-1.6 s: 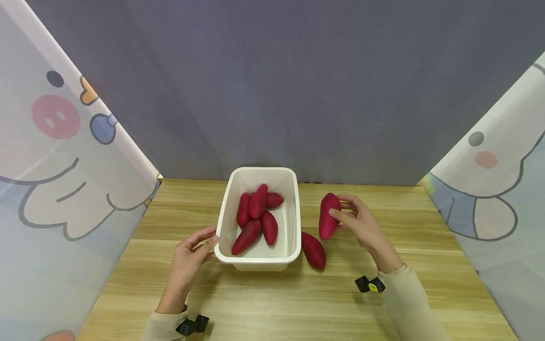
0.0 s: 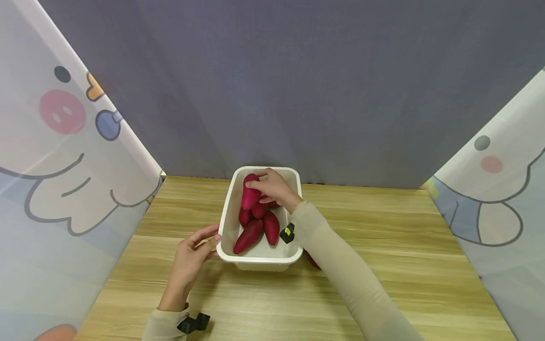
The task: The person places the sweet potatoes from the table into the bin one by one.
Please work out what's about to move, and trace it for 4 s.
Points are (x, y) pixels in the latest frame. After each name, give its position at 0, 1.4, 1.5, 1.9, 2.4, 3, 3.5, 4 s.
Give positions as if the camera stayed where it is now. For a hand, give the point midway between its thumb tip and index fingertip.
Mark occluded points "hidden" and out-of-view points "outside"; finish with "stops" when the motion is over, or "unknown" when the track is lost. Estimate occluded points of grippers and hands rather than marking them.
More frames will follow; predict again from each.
tapered dark red sweet potato: (313, 260) (313, 260) (313, 260) (317, 253) (315, 253) (324, 241) (330, 221) (324, 198)
right hand: (248, 181) (321, 218) (322, 229) (314, 244) (314, 247) (327, 237) (336, 217) (329, 192)

